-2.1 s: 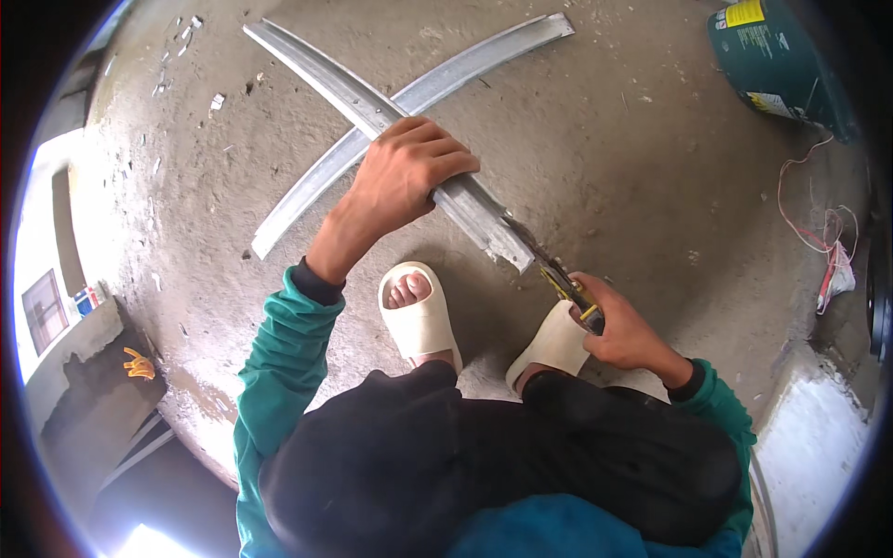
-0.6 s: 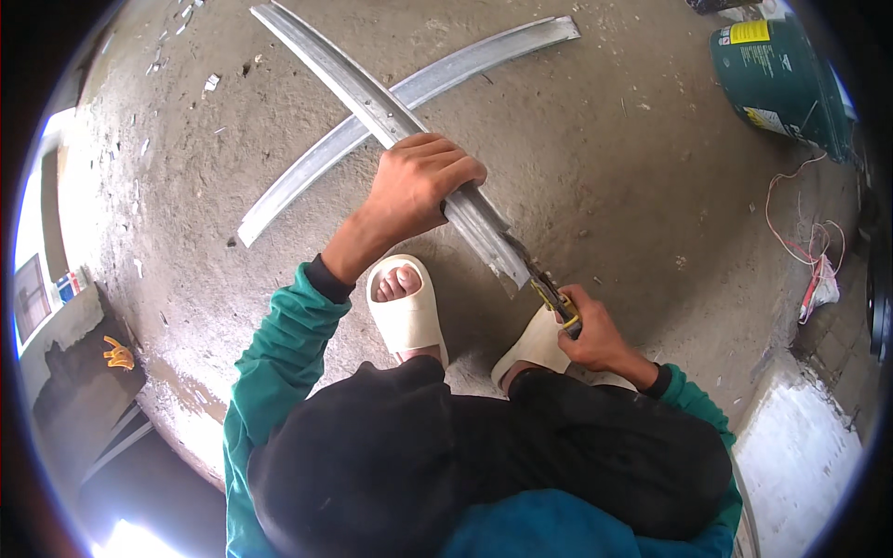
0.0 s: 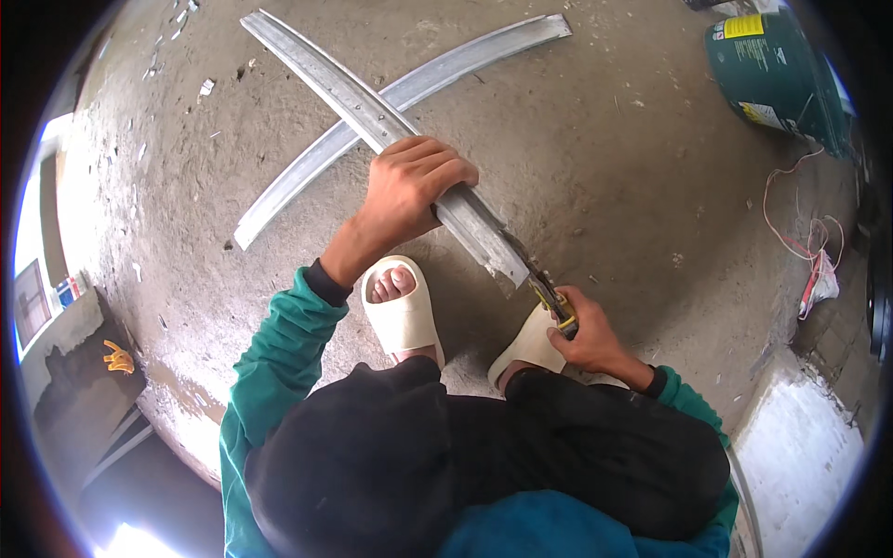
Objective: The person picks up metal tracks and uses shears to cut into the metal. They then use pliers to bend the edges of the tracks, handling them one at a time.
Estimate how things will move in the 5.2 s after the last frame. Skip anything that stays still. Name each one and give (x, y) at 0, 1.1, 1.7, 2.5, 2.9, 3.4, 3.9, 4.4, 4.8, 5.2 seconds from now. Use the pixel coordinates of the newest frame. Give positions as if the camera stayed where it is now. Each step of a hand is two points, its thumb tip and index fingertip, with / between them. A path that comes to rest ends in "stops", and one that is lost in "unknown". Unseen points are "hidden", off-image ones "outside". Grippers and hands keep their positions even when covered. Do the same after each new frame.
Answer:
silver metal track: (374, 120) (365, 133) (362, 124) (340, 106) (337, 105) (336, 102) (152, 74) (165, 134) (157, 138) (186, 142)
yellow and black tin snips: (539, 280) (549, 270) (574, 223) (618, 206) (631, 212) stops
left hand: (458, 189)/(463, 177) (458, 191)/(466, 168) (448, 170)/(471, 150) (427, 145)/(440, 122) (441, 148)/(453, 126) (430, 142)/(439, 119) (204, 81)/(178, 55) (191, 205)/(195, 158) (180, 220)/(185, 162) (201, 223)/(202, 200)
right hand: (554, 328)/(555, 288) (572, 306)/(575, 272) (599, 256)/(606, 244) (612, 236)/(629, 229) (604, 178)/(611, 168) (622, 200)/(626, 191) unknown

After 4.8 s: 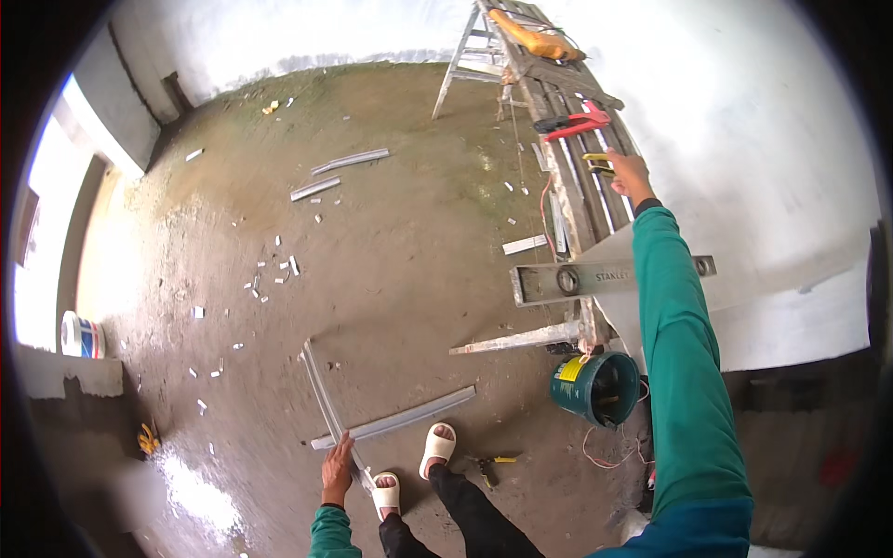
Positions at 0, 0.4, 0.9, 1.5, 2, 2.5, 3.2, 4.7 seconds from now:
silver metal track: (332, 416) (340, 420) (350, 416) (356, 426) (390, 439) (386, 446) (387, 444) (392, 451)
yellow-handled pliers: (601, 162) (640, 157) (608, 551) (525, 546) (463, 476) (450, 480) (449, 482) (441, 481)
left hand: (349, 453)/(354, 438) (351, 454)/(352, 447) (372, 442)/(369, 441) (374, 446)/(382, 442) (409, 441)/(410, 446) (407, 452)/(407, 455) (409, 451)/(410, 453) (407, 465)/(405, 464)
right hand: (609, 147)/(617, 163) (658, 162)/(660, 162) outside/(622, 547) (520, 552)/(524, 557) (469, 487)/(467, 477) (457, 493)/(454, 483) (453, 495)/(451, 486) (456, 486)/(449, 482)

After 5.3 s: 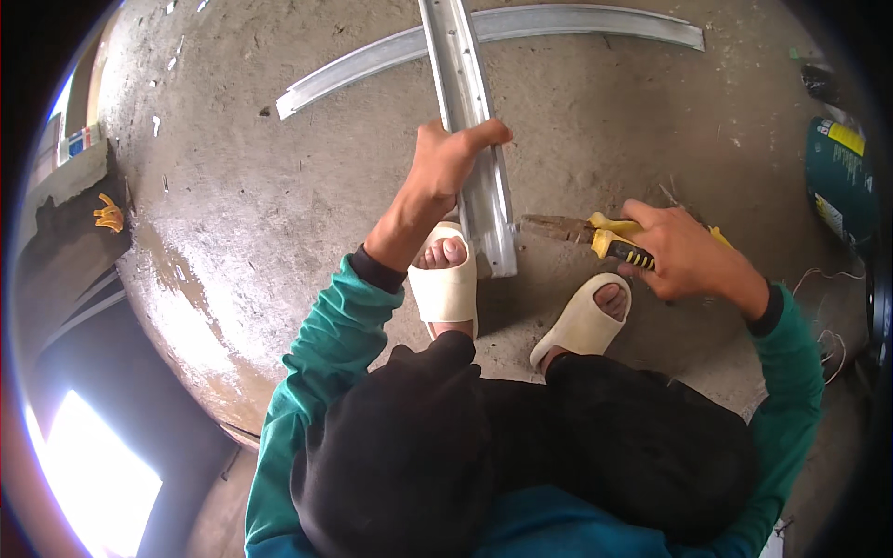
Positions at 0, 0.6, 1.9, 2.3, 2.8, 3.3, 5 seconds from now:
silver metal track: (465, 100) (508, 101) (518, 102) (495, 96) (513, 87) (510, 78) (585, 83)
yellow and black tin snips: (687, 218) (687, 218) (687, 218) (687, 218) (687, 218) (687, 218) (643, 293)
yellow-handled pliers: (596, 233) (614, 247) (608, 284) (600, 235) (612, 276) (630, 258) (641, 268)
left hand: (503, 131)/(495, 143) (541, 150)/(523, 161) (542, 132)/(550, 148) (534, 136)/(522, 148) (529, 102)/(520, 122) (540, 101)/(530, 117) (605, 95)/(600, 111)
right hand: (627, 269)/(636, 250) (636, 286)/(626, 254) (614, 324)/(610, 305) (633, 268)/(642, 251) (613, 317)/(611, 298) (640, 294)/(624, 264) (630, 360)/(641, 314)

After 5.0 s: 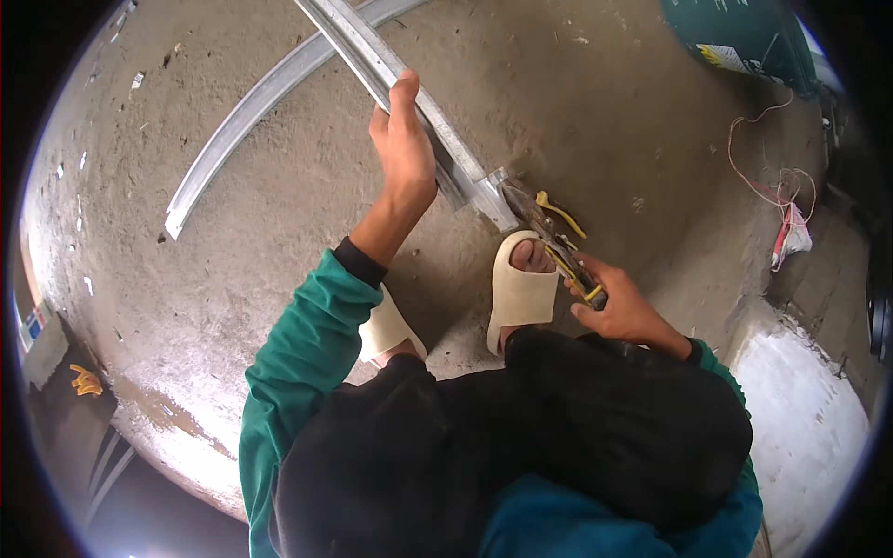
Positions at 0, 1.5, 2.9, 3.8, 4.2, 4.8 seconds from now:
silver metal track: (386, 73) (389, 74) (381, 75) (297, 84) (283, 91) (282, 103)
yellow and black tin snips: (547, 234) (535, 234) (526, 240) (588, 192) stops
yellow-handled pliers: (548, 209) (548, 209) (548, 209) (548, 209) (529, 198) (468, 235)
left hand: (404, 72)/(420, 88) (417, 74)/(426, 98) (406, 79)/(420, 106) (283, 102)/(347, 106) (277, 108)/(332, 115) (285, 106)/(313, 130)
right hand: (577, 304)/(568, 255) (555, 299)/(553, 259) (531, 289)/(535, 249) (564, 254)/(566, 233) (553, 223)/(554, 212) (502, 248)/(483, 215)

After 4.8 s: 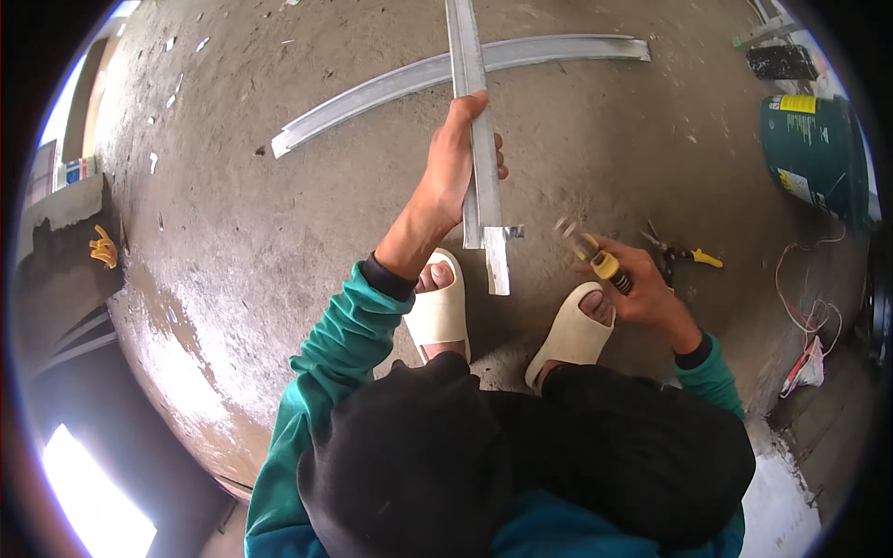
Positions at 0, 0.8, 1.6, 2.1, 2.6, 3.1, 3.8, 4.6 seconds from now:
silver metal track: (470, 86) (462, 90) (429, 89) (390, 71) (419, 70) (462, 82) (425, 81) (412, 53)
yellow-handled pliers: (597, 258) (552, 235) (543, 213) (559, 200) (547, 222) (537, 274) (540, 254) (565, 173)
left hand: (474, 90)/(483, 122) (477, 103)/(478, 129) (463, 112)/(436, 121) (442, 92)/(440, 107) (463, 113)/(438, 114) (466, 106)/(474, 115) (442, 106)/(432, 119) (419, 46)/(434, 73)
right hand: (592, 286)/(586, 254) (597, 276)/(576, 247) (601, 239)/(604, 229) (613, 225)/(608, 220) (601, 247)/(597, 241) (589, 313)/(576, 325) (591, 278)/(556, 262) (625, 130)/(608, 121)

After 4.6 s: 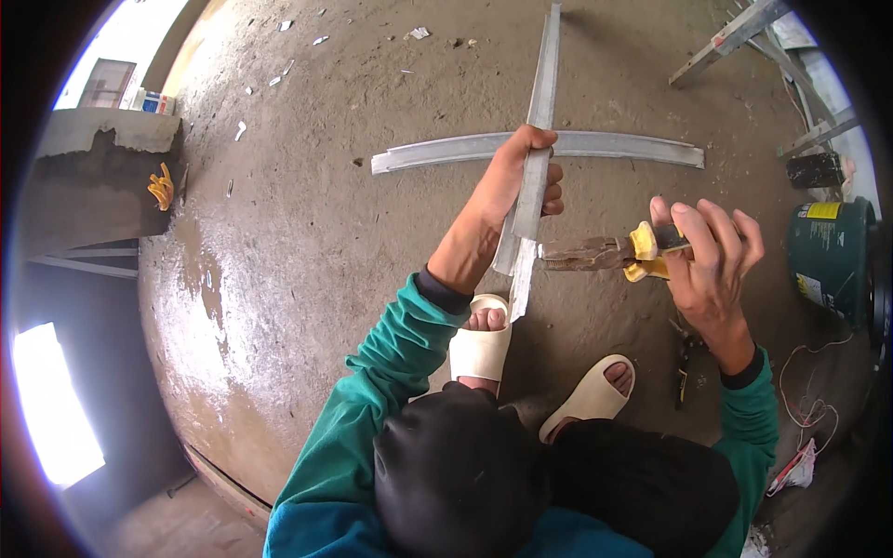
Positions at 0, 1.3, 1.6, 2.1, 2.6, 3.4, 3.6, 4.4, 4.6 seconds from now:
silver metal track: (539, 133) (547, 149) (538, 142) (548, 141) (546, 142) (470, 128) (479, 143) (528, 189) (543, 199)
yellow-handled pliers: (636, 251) (591, 326) (595, 322) (605, 296) (597, 300) (651, 280) (680, 269) (716, 311) (716, 311)
left hand: (546, 130)/(549, 153) (554, 178)/(539, 191) (537, 158)/(548, 171) (544, 150)/(560, 165) (544, 153)/(559, 167) (476, 137)/(471, 154) (491, 139)/(498, 144) (567, 214)/(578, 220) (588, 233)/(595, 240)
right hand: (673, 229)/(664, 220) (631, 335)/(639, 374) (614, 366)/(595, 357) (633, 307)/(634, 288) (621, 310)/(625, 300) (668, 304)/(664, 290) (671, 293)/(663, 272) (592, 298)/(581, 288) (612, 275)/(599, 270)

